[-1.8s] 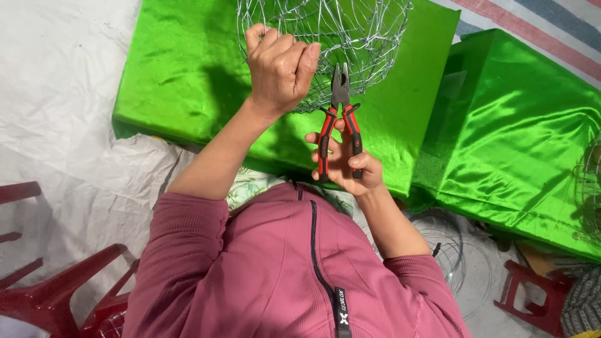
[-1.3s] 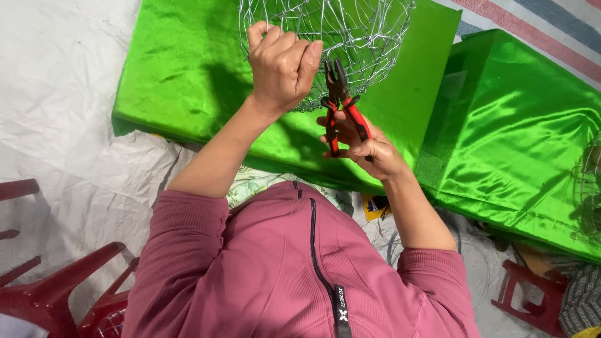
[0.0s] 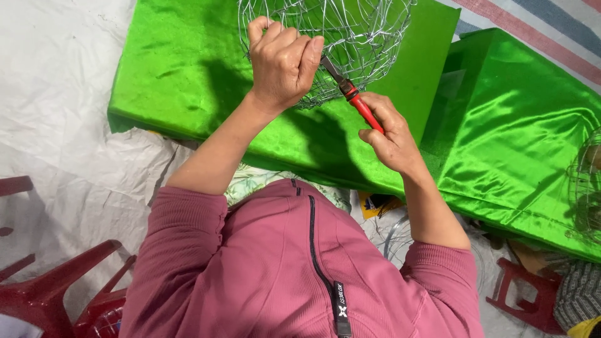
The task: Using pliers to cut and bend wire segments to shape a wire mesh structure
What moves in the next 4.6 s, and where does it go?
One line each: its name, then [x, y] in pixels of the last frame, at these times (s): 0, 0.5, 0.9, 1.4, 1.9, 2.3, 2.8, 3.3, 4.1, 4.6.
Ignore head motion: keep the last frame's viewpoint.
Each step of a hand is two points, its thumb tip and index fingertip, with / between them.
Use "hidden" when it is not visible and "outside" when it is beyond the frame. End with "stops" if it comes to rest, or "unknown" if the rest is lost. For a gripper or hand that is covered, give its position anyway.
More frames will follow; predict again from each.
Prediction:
red and black pliers: [354, 97] [356, 93] [359, 91] [361, 89] [362, 88] [362, 86] [358, 86] [357, 88] [364, 103] [415, 92]
left hand: [318, 40]/[305, 59] [321, 36]/[307, 56] [323, 37]/[309, 54] [321, 35]/[309, 53] [324, 34]/[311, 52] [325, 35]/[314, 52] [332, 34]/[314, 53] [332, 34]/[315, 52] [343, 45]/[319, 57] [341, 44]/[321, 50]
right hand: [364, 134]/[357, 103] [367, 130]/[359, 96] [371, 130]/[364, 95] [372, 124]/[367, 94] [372, 116]/[369, 98] [369, 116]/[375, 103] [370, 111]/[370, 76] [380, 105]/[376, 76] [361, 133]/[360, 103] [398, 118]/[402, 93]

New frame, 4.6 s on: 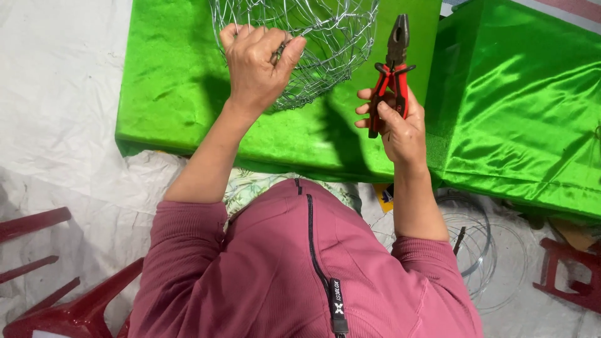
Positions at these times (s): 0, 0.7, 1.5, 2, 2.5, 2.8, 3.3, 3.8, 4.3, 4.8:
silver wire mesh basket: [296, 33] [298, 24] [288, 29] [288, 30] [291, 31] [290, 31] [288, 37] [287, 44] [288, 46] [276, 45]
red and black pliers: [393, 75] [408, 76] [399, 43] [404, 42] [397, 43] [390, 47] [379, 59] [375, 65] [370, 71] [349, 79]
left hand: [303, 40]/[288, 50] [267, 69]/[248, 75] [254, 92]/[244, 84] [259, 99]/[254, 75] [249, 98]/[242, 78] [238, 88]/[227, 69] [229, 77]/[224, 81] [238, 93]/[210, 72] [312, 72]/[297, 42] [299, 67]/[266, 60]
right hand: [379, 104]/[381, 79] [392, 102]/[393, 78] [382, 68]/[387, 40] [386, 63]/[388, 37] [377, 66]/[381, 46] [370, 71]/[374, 48] [355, 83]/[363, 58] [351, 91]/[358, 67] [350, 99]/[357, 73] [340, 102]/[341, 75]

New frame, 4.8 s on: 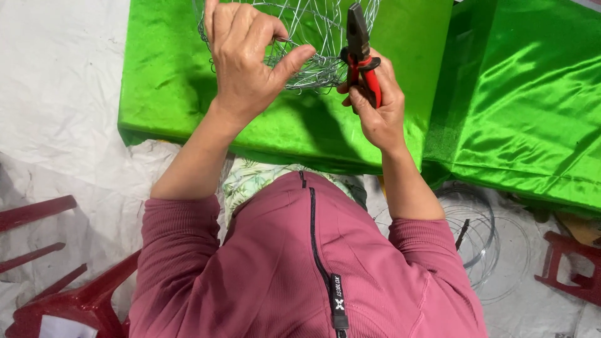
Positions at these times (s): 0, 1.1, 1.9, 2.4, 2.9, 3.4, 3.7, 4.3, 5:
silver wire mesh basket: [286, 26] [273, 27] [276, 28] [277, 31] [276, 32] [273, 31] [275, 31] [280, 35] [289, 39]
red and black pliers: [362, 64] [339, 108] [331, 112] [335, 115] [330, 123] [329, 115] [330, 113] [337, 115] [349, 116]
left hand: [311, 50]/[275, 43] [302, 36]/[291, 40] [297, 40]/[302, 45] [298, 44]/[303, 49] [296, 47]/[303, 50] [292, 49]/[301, 53] [297, 52]/[305, 53] [308, 52]/[313, 56] [323, 62]/[328, 65]
right hand: [351, 89]/[353, 60] [339, 131]/[330, 110] [338, 134]/[321, 116] [333, 140]/[333, 123] [335, 171]/[323, 135] [336, 161]/[324, 126] [336, 154]/[324, 124] [337, 148]/[334, 129] [348, 141]/[346, 129]

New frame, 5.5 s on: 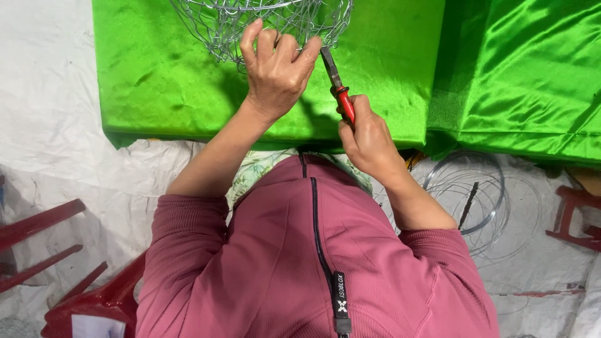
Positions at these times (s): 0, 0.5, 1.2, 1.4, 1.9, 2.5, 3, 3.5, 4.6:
silver wire mesh basket: [264, 16] [260, 9] outside outside outside outside outside outside outside
red and black pliers: [342, 96] [353, 91] [355, 82] [350, 69] [352, 64] [367, 43] [358, 57] [351, 58] [345, 54]
left hand: [307, 38]/[314, 40] [300, 36]/[305, 40] [307, 32]/[287, 30] [296, 21]/[282, 25] [292, 19]/[276, 24] [295, 18]/[279, 15] [295, 16]/[276, 20] [292, 18]/[273, 22] [294, 19]/[271, 23]
right hand: [344, 122]/[349, 116] [355, 134]/[345, 91] [359, 118]/[350, 89] [372, 107]/[353, 70] [372, 81]/[372, 74] [368, 85]/[382, 63] [382, 72]/[373, 69] [378, 78]/[368, 70] [381, 69]/[364, 66]

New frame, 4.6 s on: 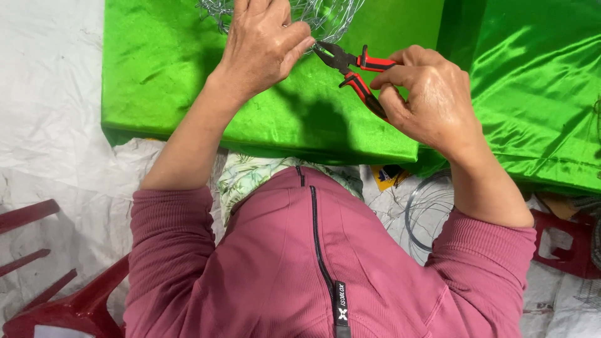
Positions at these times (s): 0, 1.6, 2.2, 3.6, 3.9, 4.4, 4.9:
silver wire mesh basket: [282, 9] [287, 33] [279, 35] [279, 14] [267, 7] [305, 16] [303, 10]
red and black pliers: [359, 71] [376, 84] [371, 120] [396, 43] [408, 32] [363, 39] [347, 37]
left hand: [312, 36]/[292, 38] outside [380, 137]/[374, 97] [336, 37]/[319, 42] [307, 3]/[294, 8] [280, 20]/[275, 21] [283, 26]/[271, 23]
right hand: [392, 88]/[375, 84] [396, 106]/[382, 98] [355, 151]/[367, 142] [432, 66]/[409, 70] [443, 68]/[418, 66] [387, 70]/[375, 70] [374, 64]/[360, 69]

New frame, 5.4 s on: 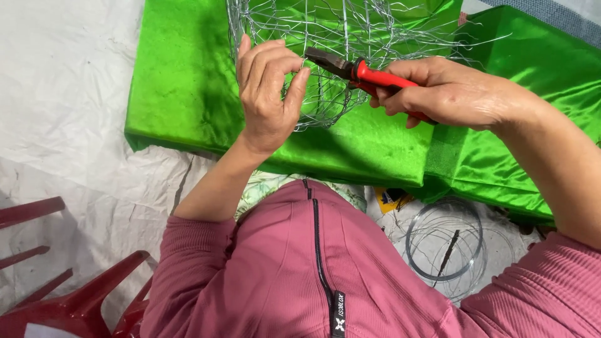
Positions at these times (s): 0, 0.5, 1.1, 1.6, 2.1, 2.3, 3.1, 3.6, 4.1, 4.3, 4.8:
silver wire mesh basket: [329, 47] [328, 49] [328, 47] [332, 49] [332, 50] [331, 51] [329, 51] [330, 51] [327, 55] stops
red and black pliers: [364, 76] [371, 82] [363, 87] [365, 88] [361, 98] [359, 97] [356, 91] [355, 96] [356, 95] [356, 92] [363, 78]
left hand: [306, 67]/[300, 67] [309, 66]/[302, 60] [311, 70]/[302, 63] [315, 76]/[304, 69] [310, 71]/[305, 68] [307, 68]/[304, 68] [308, 79]/[299, 69] stops
right hand: [385, 106]/[369, 101] [385, 116]/[389, 114] [385, 111]/[380, 115] [381, 106]/[379, 123] [380, 123]/[393, 126] [376, 123]/[394, 123] [370, 124]/[372, 125] [373, 136]/[357, 116] [375, 130]/[379, 93] [380, 121]/[364, 80] [391, 76]/[379, 51]

